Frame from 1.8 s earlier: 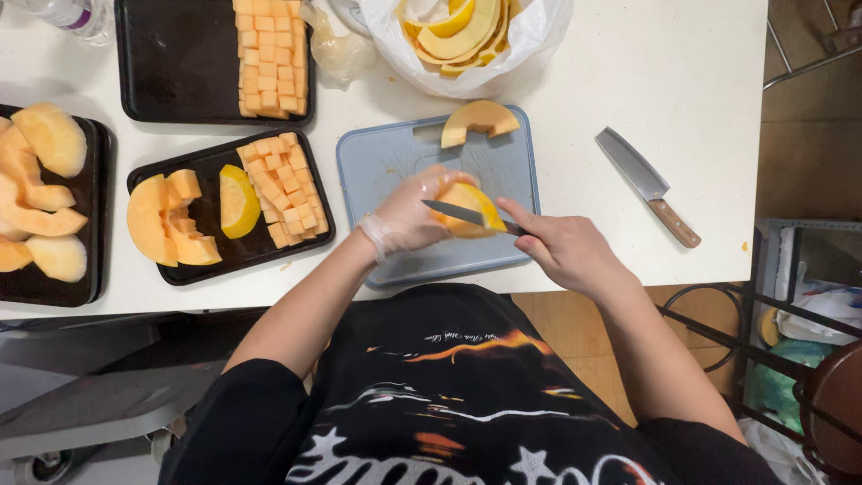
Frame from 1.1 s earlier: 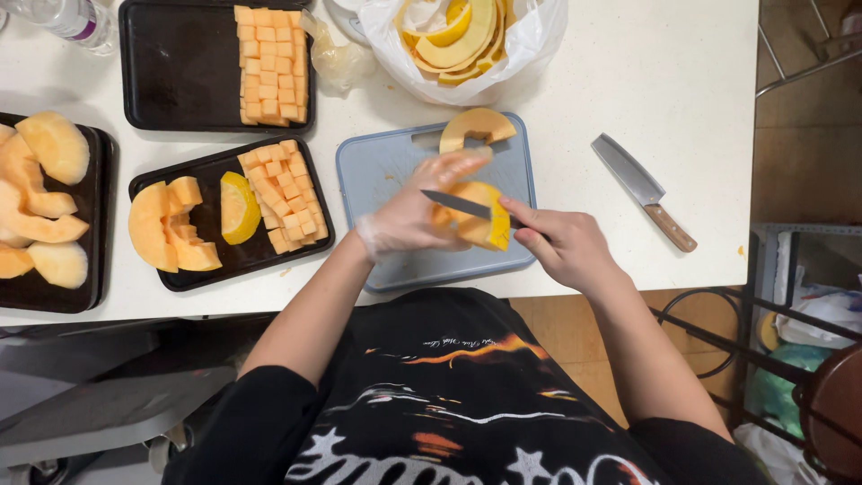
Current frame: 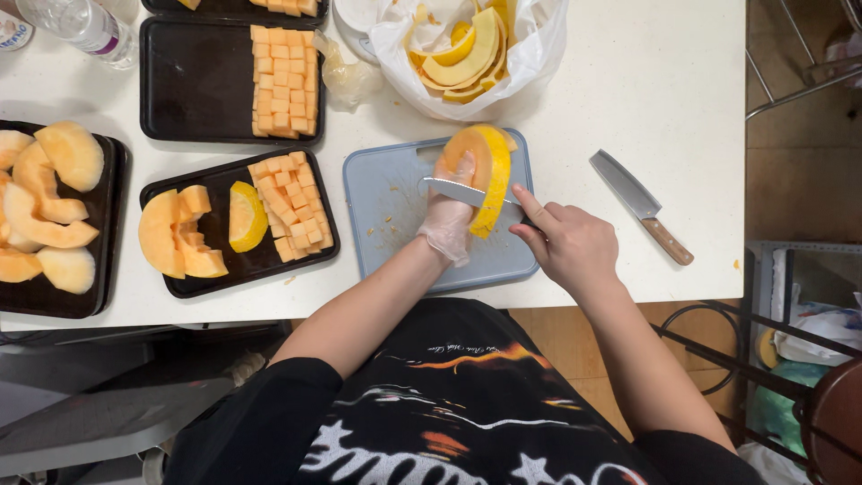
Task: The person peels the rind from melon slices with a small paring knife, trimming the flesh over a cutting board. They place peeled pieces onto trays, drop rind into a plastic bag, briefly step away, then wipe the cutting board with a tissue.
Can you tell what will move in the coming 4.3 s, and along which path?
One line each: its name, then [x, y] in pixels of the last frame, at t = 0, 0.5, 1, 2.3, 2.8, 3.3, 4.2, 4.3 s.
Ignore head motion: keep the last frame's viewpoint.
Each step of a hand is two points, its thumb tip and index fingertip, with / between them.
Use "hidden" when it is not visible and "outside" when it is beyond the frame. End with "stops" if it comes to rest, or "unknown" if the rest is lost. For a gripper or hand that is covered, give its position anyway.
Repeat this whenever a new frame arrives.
black-handled paring knife: [469, 195] [470, 188] [476, 185] [485, 174] [477, 190] [474, 182] [459, 175] [490, 197]
thick curved melon slice: [477, 164] [470, 165] [477, 194] [484, 215] [477, 211] [478, 227] [449, 219] [447, 218]
left hand: [467, 152]/[475, 143] [461, 153]/[472, 143] [468, 176]/[470, 159] [475, 205]/[469, 167] [464, 198]/[468, 186] [469, 203]/[476, 196] [447, 196]/[460, 198] [453, 221]/[465, 195]
right hand: [512, 230]/[515, 190] [511, 221]/[514, 181] [513, 220]/[512, 175] [521, 207]/[509, 168] [517, 222]/[510, 182] [514, 214]/[499, 171] [492, 206]/[481, 173] [491, 211]/[482, 178]

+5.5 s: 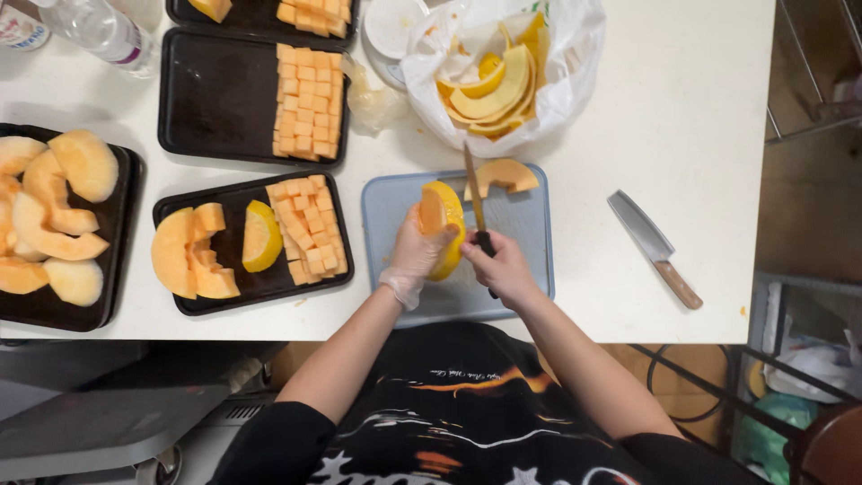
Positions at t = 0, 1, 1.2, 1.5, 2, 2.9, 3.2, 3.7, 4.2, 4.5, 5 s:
black-handled paring knife: [478, 216] [546, 245] [543, 252] [531, 237] [547, 219] [593, 239] [485, 222] [370, 223] [327, 245] [334, 246] [393, 254]
thick curved melon slice: [436, 224] [430, 231] [436, 237] [441, 227] [481, 209] [517, 225] [412, 228] outside [14, 166] [31, 180] [40, 199]
yellow melon rind strip: [453, 229] [474, 50] stops
left hand: [458, 222]/[438, 198] [405, 200]/[452, 211] [413, 207]/[452, 214] [413, 199]/[449, 198] [443, 188]/[482, 185] [486, 169]/[493, 166] [407, 225]/[419, 214] [9, 256]/outside [33, 173]/outside [62, 196]/outside [193, 226]/[156, 188]
right hand: [465, 245]/[464, 245] [521, 265]/[517, 253] [519, 275]/[513, 262] [499, 261]/[497, 247] [505, 246]/[504, 231] [539, 263]/[542, 249] [457, 257]/[455, 239] [356, 257]/[355, 250] [306, 272]/[310, 265] [312, 271]/[316, 264] [367, 275]/[368, 271]

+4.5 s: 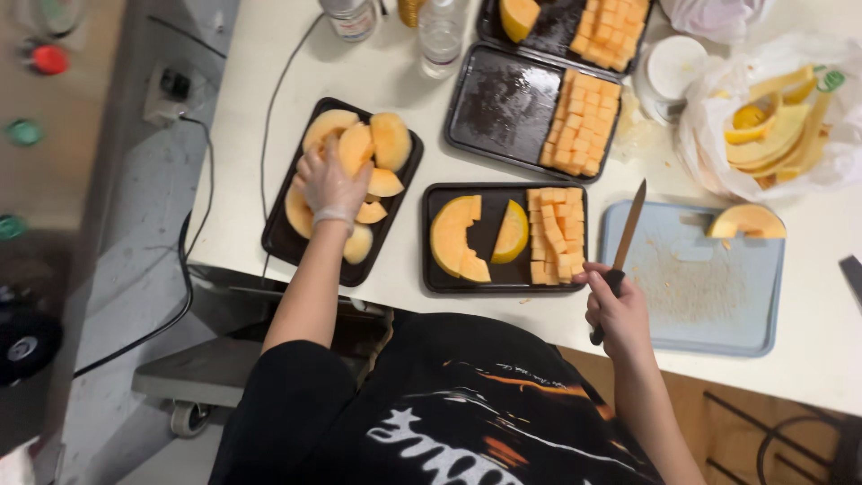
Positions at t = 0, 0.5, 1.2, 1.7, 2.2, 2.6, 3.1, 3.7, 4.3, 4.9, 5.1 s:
black-handled paring knife: [621, 256] [673, 274] [730, 288] [807, 349] [823, 351] [804, 337] [810, 341] [815, 328] [803, 324] [813, 304] [807, 302]
thick curved melon slice: [354, 148] [361, 166] stops
half-moon melon slice: [451, 233] [456, 219] [462, 219] [764, 326] [784, 332] [790, 334] [791, 338] [772, 313] [789, 309] [787, 307] [776, 308]
left hand: [370, 166]/[331, 134] [481, 213]/[456, 174] [493, 246]/[458, 211] [776, 356]/[786, 309] [800, 363]/[805, 314] [799, 359]/[818, 314] [794, 365]/[835, 324] [771, 284]/[775, 288] [800, 278]/[779, 259] [793, 269]/[794, 258] [780, 271]/[789, 269]
right hand: [594, 274]/[585, 269] [644, 289]/[631, 285] [712, 312]/[696, 300] [835, 380]/[842, 332] [858, 382]/[856, 334] [842, 369]/[832, 324] [843, 371]/[826, 326] [860, 368]/[851, 333] [838, 364]/[848, 319] [847, 347]/[858, 307] [839, 347]/[849, 305]

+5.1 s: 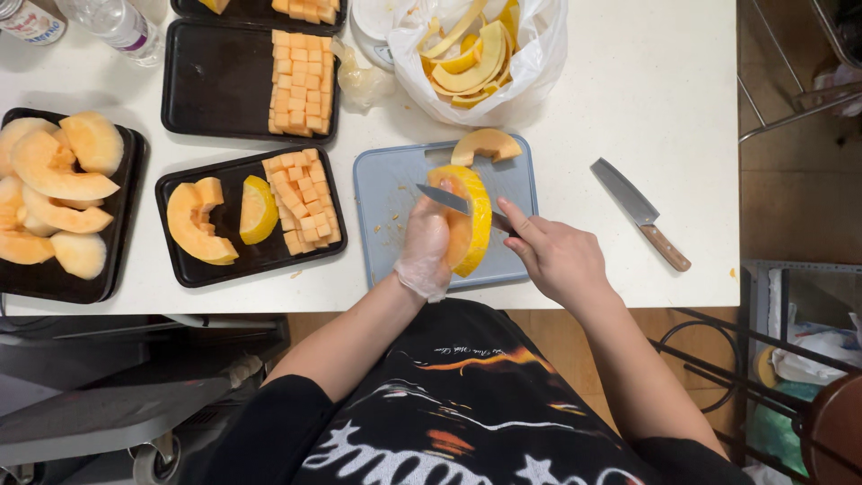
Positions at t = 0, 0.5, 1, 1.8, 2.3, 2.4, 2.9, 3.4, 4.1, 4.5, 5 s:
black-handled paring knife: [465, 206] [470, 200] [474, 195] [479, 195] [503, 179] [495, 178] [470, 235] [537, 54] [521, 239] [414, 201] [385, 238]
half-moon melon slice: [462, 220] [473, 223] [470, 234] [462, 243] [439, 215] [431, 208] [418, 209] [411, 217] [414, 207] [185, 169] [199, 83]
yellow melon rind strip: hidden hidden hidden [485, 252] [469, 248] [469, 248] [471, 239] [488, 88] [453, 21] stops
left hand: [446, 183]/[465, 179] [458, 192]/[470, 183] [468, 202]/[483, 204] [470, 226]/[482, 213] [444, 192]/[458, 194] [430, 180]/[442, 183] [424, 228]/[403, 183] [397, 234]/[381, 204] [418, 231]/[399, 187] [215, 185]/[147, 141] [207, 116]/[164, 77]
right hand: [503, 242]/[498, 200] [513, 237]/[506, 192] [516, 232]/[507, 186] [521, 229]/[509, 187] [526, 207]/[514, 181] [510, 204]/[499, 194] [472, 267]/[487, 254] [500, 79]/[502, 83] [498, 257]/[498, 251] [398, 223]/[399, 219] [363, 257]/[368, 252]

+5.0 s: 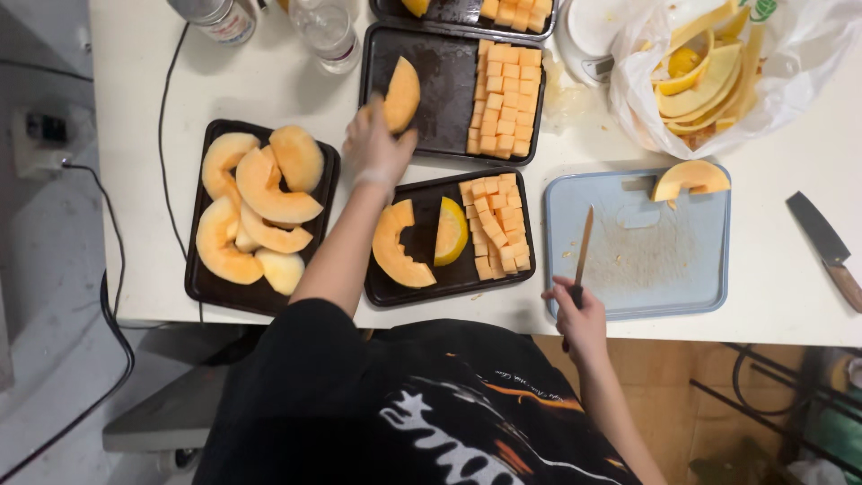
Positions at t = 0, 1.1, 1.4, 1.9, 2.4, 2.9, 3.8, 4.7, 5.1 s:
black-handled paring knife: [580, 269] [552, 294] [641, 316] [718, 295] [771, 266] [746, 268] [766, 249] [761, 241] [760, 244]
curved melon slice: [391, 248] [515, 317] [601, 327] [713, 323] [719, 240] [721, 212] [740, 220] [766, 254] [738, 244]
left hand: [415, 136]/[373, 93] [553, 320]/[558, 288] [634, 335]/[639, 309] [720, 339]/[748, 297] [680, 221]/[707, 220] [710, 184]/[731, 189] [735, 210]/[745, 203] [768, 240]/[774, 230] [738, 237]/[749, 224]
right hand: [559, 288]/[554, 280] [589, 322]/[579, 279] [675, 347]/[664, 301] [758, 329]/[739, 295] [804, 301]/[817, 266] [776, 299]/[794, 262] [789, 283]/[813, 239] [790, 279]/[799, 239] [791, 278]/[803, 239]

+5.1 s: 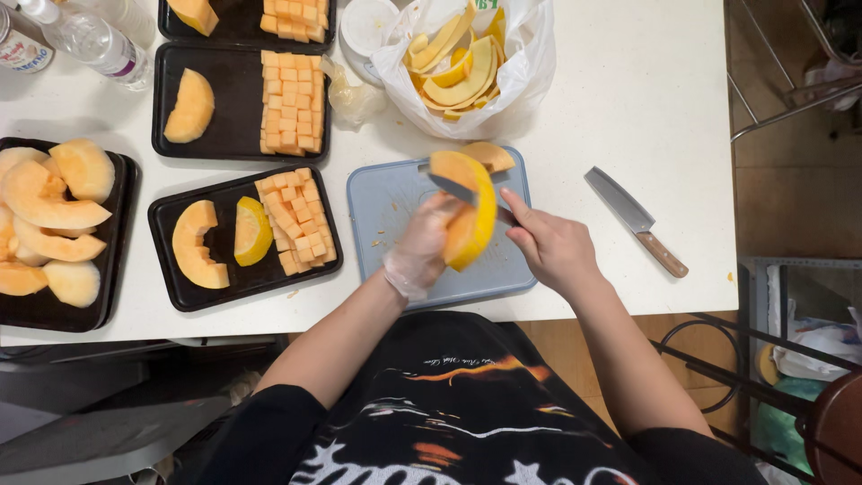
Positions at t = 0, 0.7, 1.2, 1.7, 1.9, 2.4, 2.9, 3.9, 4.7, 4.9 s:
black-handled paring knife: [471, 197] [465, 193] [463, 204] [463, 191] [459, 192] [460, 198] [459, 185] [549, 234] [409, 236] [413, 259]
curved melon slice: [466, 202] [468, 208] [458, 215] [471, 234] [468, 229] [455, 222] [457, 222] [444, 49] [205, 125] [215, 98]
yellow melon rind strip: hidden hidden hidden hidden hidden hidden [473, 211] [476, 60] stops
left hand: [464, 195]/[480, 184] [459, 184]/[478, 196] [455, 207]/[470, 208] [462, 214]/[476, 231] [460, 209]/[474, 221] [463, 220]/[461, 222] [467, 233]/[463, 221] [470, 61]/[464, 43] [206, 119]/[200, 108] [208, 106]/[196, 88]
right hand: [506, 227]/[504, 187] [499, 228]/[495, 189] [498, 231]/[495, 193] [502, 224]/[494, 185] [495, 224]/[488, 184] [497, 229]/[493, 187] [496, 218]/[490, 177] [559, 258]/[556, 236] [425, 260]/[420, 233] [422, 286]/[423, 260]

